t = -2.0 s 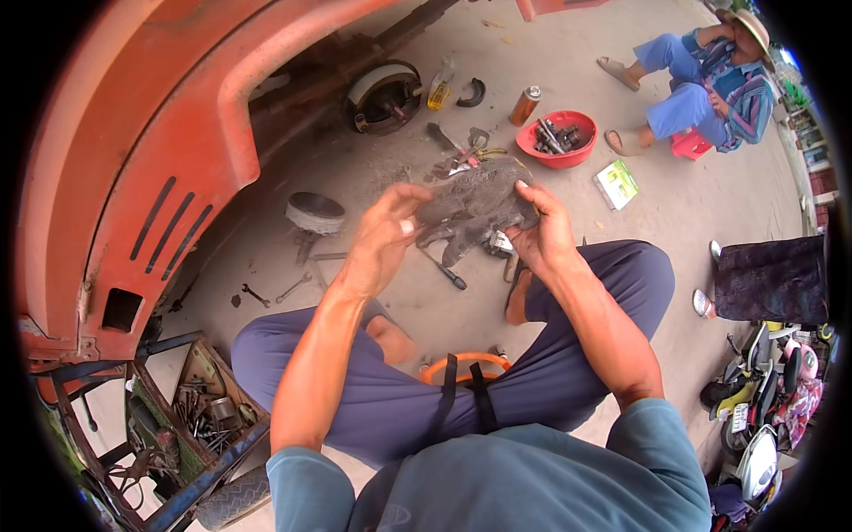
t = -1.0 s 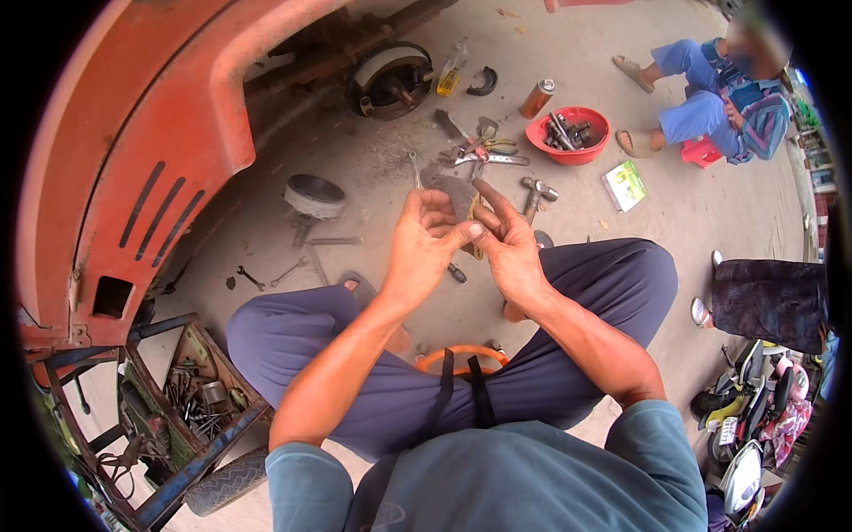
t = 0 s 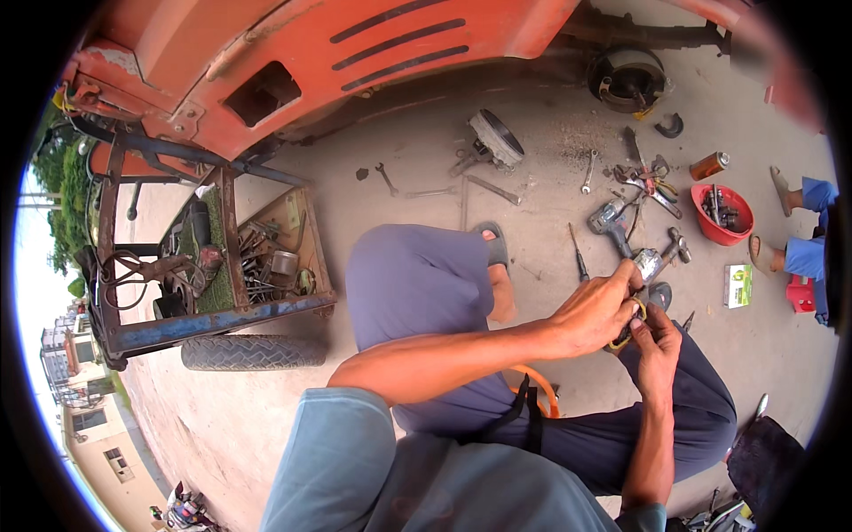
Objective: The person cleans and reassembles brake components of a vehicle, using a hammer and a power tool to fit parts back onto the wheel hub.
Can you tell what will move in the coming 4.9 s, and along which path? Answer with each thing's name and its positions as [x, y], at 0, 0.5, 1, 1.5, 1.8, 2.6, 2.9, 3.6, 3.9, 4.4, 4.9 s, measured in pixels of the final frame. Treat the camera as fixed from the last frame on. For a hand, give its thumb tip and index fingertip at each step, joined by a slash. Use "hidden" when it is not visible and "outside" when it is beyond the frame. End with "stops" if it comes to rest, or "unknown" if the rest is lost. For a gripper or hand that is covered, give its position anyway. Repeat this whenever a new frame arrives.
gray glove with yellow cuff: [628, 325] [617, 283] [617, 284] [605, 262] [608, 282] [629, 287] [624, 287] [619, 273] [622, 260] [699, 287] hidden
left hand: [631, 301]/[630, 285] [579, 306]/[577, 301] [598, 307]/[609, 294] [614, 247]/[624, 250] [606, 247]/[628, 264] [644, 254]/[671, 260] [645, 294]/[663, 266] [650, 235]/[675, 265] [665, 267]/[667, 252] [740, 254]/[744, 229] [602, 226]/[652, 186]
right hand: [633, 321]/[633, 300] [628, 326]/[634, 311] [625, 323]/[638, 313] [593, 329]/[604, 318] [586, 325]/[598, 318] [585, 334]/[592, 324] [591, 330]/[599, 322] [579, 334]/[584, 327] [586, 338]/[595, 332] [645, 371]/[657, 363] [604, 369]/[610, 345]

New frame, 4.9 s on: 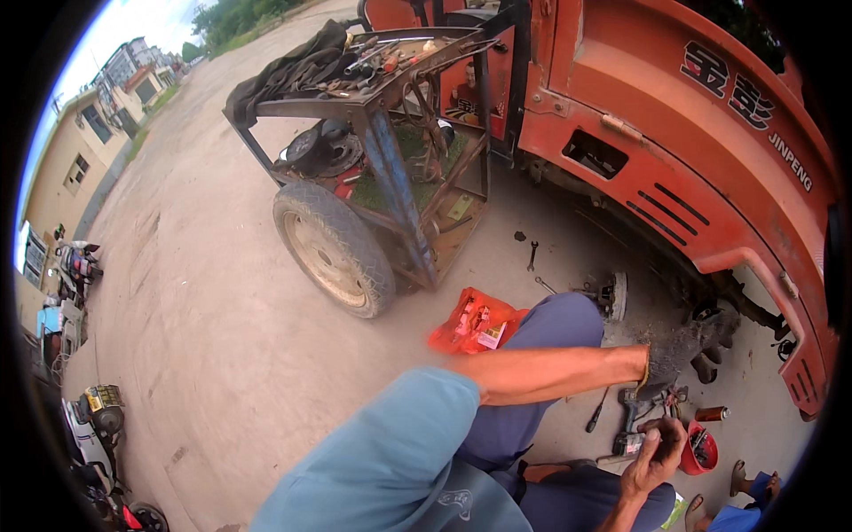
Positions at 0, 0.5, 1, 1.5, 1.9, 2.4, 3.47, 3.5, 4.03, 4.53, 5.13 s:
dark cloth: [290, 72] [290, 72] [305, 76] [284, 74] [226, 89] [230, 108] [327, 40] [352, 43] [374, 42] stops
gray glove with orange cuff: hidden hidden hidden hidden hidden hidden hidden hidden hidden [255, 40] [684, 360]
left hand: [727, 335]/[732, 344] [348, 26]/[350, 2] [329, 75]/[301, 71] [249, 76]/[247, 79] [191, 93]/[201, 91] [277, 84]/[263, 73] [348, 24]/[339, 11] [362, 31]/[354, 18] [283, 87]/[266, 102] [259, 41]/[266, 35] [697, 340]/[687, 352]
right hand: [655, 433]/[661, 423] [676, 384]/[682, 375] [697, 388]/[702, 384] [688, 381]/[689, 377] [690, 375]/[691, 372] [694, 384]/[694, 381] [687, 373]/[687, 371] [686, 373]/[686, 371] [688, 388]/[686, 387] [683, 350]/[690, 342] [705, 360]/[693, 340]

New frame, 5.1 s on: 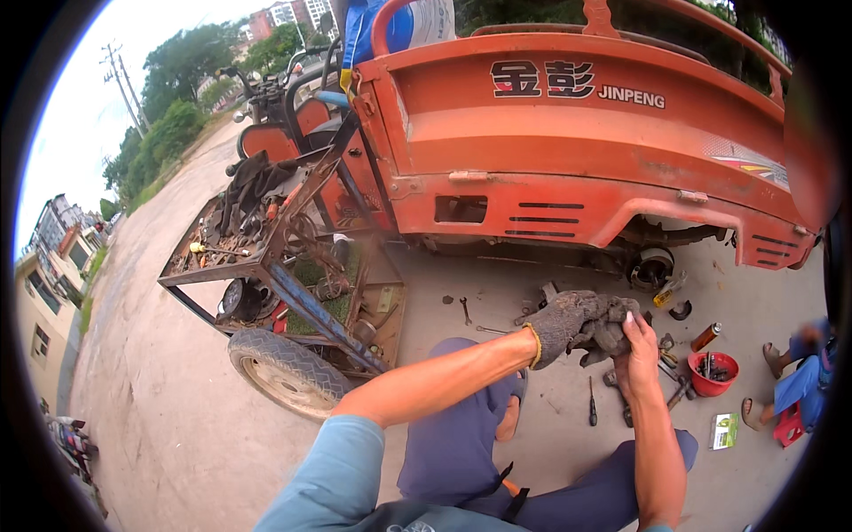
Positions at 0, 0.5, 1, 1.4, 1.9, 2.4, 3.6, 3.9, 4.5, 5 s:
gray glove with orange cuff: [610, 327] [668, 373] [665, 352] [666, 349] [621, 358] [661, 348] [637, 346] [645, 353] [634, 348] [633, 354]
left hand: [608, 307]/[606, 320] [670, 378]/[673, 362] [651, 326]/[652, 332] [635, 318]/[630, 312] [618, 329]/[622, 339] [629, 321]/[619, 321] [616, 379]/[611, 378] [625, 372]/[618, 371] [632, 384]/[628, 382] [623, 389]/[631, 377]
right hand: [630, 316]/[614, 305] [675, 351]/[677, 346] [693, 347]/[695, 340] [674, 349]/[680, 335] [660, 343]/[657, 336] [669, 338]/[667, 337] [639, 358]/[637, 358] [645, 360]/[641, 357] [637, 339]/[618, 341] [631, 348]/[620, 341]

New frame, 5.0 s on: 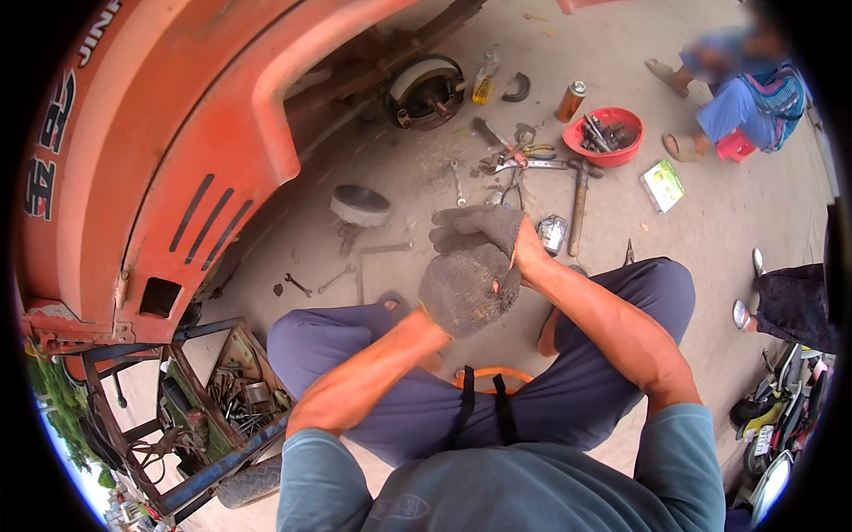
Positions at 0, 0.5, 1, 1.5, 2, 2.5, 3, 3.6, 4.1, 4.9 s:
gray glove with orange cuff: [479, 229] [484, 233] [476, 241] [496, 222] hidden hidden hidden hidden hidden hidden
left hand: [496, 288]/[498, 261] [497, 308]/[506, 285] [494, 310]/[498, 292] [489, 270]/[480, 256] [437, 257]/[433, 244] [348, 166]/[349, 152] [358, 173]/[357, 160] [337, 175]/[332, 166] [401, 216]/[388, 217] [507, 304]/[493, 296]
right hand: [469, 225]/[451, 218] [463, 228]/[450, 220] [442, 241]/[446, 223] [486, 283]/[485, 273] [496, 267]/[488, 241] [486, 271]/[497, 258] [501, 264]/[508, 249] [504, 255]/[505, 244] [455, 190]/[473, 156] [472, 197]/[456, 176]

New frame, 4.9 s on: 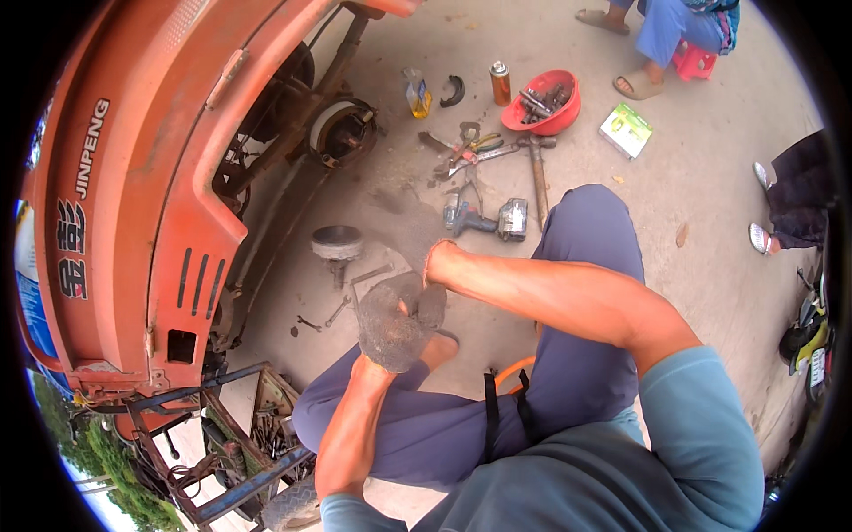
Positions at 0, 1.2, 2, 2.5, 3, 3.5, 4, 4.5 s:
metal brake drum with hub: [337, 243] [337, 243] [342, 242] [343, 241] [427, 260] [424, 272] [422, 253] [455, 240]
cordless impact wrench: [482, 219] [482, 219] [482, 219] [482, 219] [482, 219] [479, 219] [491, 246] [517, 275]
long-nose pliers: [470, 190] [470, 190] [470, 190] [470, 190] [470, 190] [470, 190] [488, 214] [502, 230]
left hand: [434, 294]/[423, 290] [485, 281]/[492, 263] [346, 265]/[343, 247] [353, 248]/[344, 234] [411, 263]/[418, 262] [414, 272]/[407, 272] [429, 261]/[421, 244] [468, 240]/[456, 225]
right hand: [369, 210]/[370, 196] [469, 269]/[453, 247] [504, 276]/[508, 274] [512, 245]/[516, 244] [500, 243]/[501, 228] [489, 222]/[486, 212] [499, 258]/[501, 245] [512, 266]/[518, 264]

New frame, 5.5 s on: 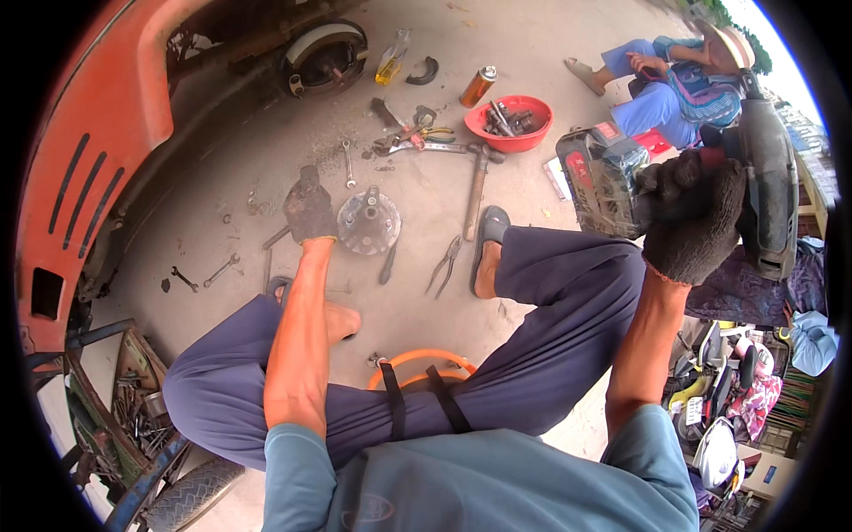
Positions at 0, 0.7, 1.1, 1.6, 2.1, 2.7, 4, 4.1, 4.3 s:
cordless impact wrench: [692, 186] [659, 163] [673, 183] [676, 182] [627, 144] [498, 178] [432, 271] [431, 271] [420, 269]
metal socket: hidden hidden hidden [504, 126] [481, 60] [373, 138] [377, 244] [374, 248] [369, 244]
left hand: [314, 181]/[317, 186] [468, 174]/[466, 164] [496, 131]/[501, 128] [503, 130]/[499, 128] [494, 63]/[488, 45] [368, 112]/[382, 125] [384, 171]/[377, 168] [385, 165]/[380, 162] [376, 187]/[375, 184]
right hand: [733, 176]/[701, 145] [698, 136]/[674, 127] [709, 181]/[687, 168] [705, 188]/[680, 173] [600, 131]/[586, 136] [470, 211]/[453, 180] [424, 273]/[420, 266] [419, 275]/[418, 268] [403, 273]/[412, 268]

